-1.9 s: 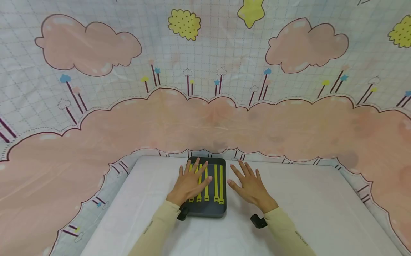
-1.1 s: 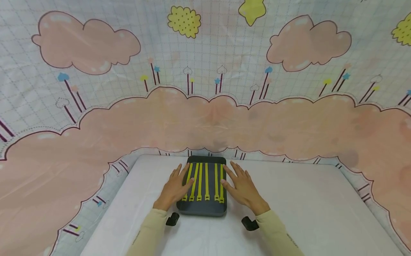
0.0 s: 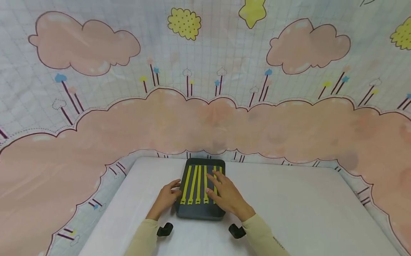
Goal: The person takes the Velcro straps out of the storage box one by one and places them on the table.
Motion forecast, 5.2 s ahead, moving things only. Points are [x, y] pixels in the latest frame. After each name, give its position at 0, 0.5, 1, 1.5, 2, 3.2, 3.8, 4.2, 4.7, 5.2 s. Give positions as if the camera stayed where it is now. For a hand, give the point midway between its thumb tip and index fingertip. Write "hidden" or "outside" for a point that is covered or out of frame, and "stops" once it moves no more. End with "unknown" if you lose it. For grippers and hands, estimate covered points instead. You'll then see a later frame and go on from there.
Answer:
right hand: [202, 181] [196, 179] [190, 178] [186, 179] [184, 180] [182, 182] [181, 183] [179, 183] [180, 185] [181, 186]

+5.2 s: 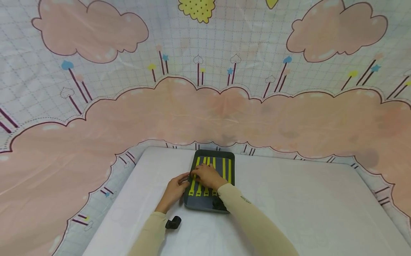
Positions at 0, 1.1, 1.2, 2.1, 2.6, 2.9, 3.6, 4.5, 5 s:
yellow Velcro strap: [194, 177] [197, 178] [197, 178] [197, 178] [198, 178] [200, 174] [202, 171] [211, 170] [216, 173]
right hand: [189, 179] [191, 180] [192, 180] [190, 180] [191, 180] [191, 177] [192, 173] [202, 168] [209, 163]

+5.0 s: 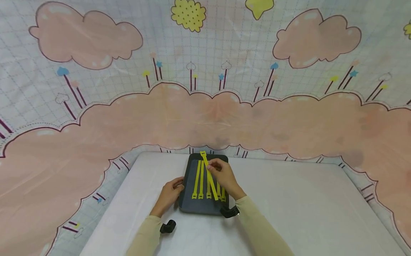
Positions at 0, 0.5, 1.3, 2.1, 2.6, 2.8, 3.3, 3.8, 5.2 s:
yellow Velcro strap: [210, 175] [218, 176] [234, 176] [239, 176] [235, 175] [234, 175] [233, 176] [232, 178] [233, 180]
right hand: [203, 166] [212, 167] [231, 168] [235, 169] [231, 169] stops

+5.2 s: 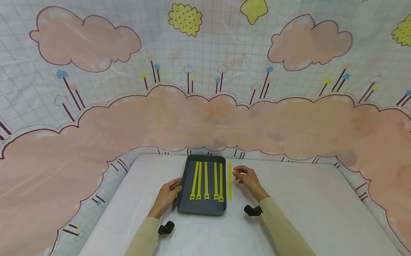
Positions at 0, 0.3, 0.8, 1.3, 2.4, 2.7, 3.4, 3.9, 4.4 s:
right hand: [229, 171] [229, 171] [229, 173] [226, 172] [206, 175] [203, 174] [194, 176] [191, 179] [189, 178]

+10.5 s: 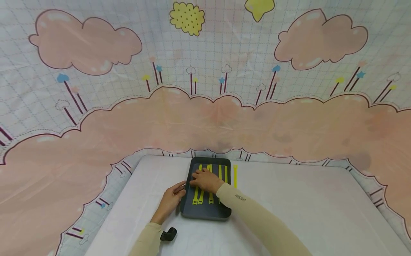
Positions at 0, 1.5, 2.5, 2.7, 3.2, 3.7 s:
yellow Velcro strap: [198, 185] [198, 184] [197, 177] [200, 178] [204, 175] [209, 175]
right hand: [189, 185] [188, 184] [191, 178] [193, 179] [194, 173] [199, 170]

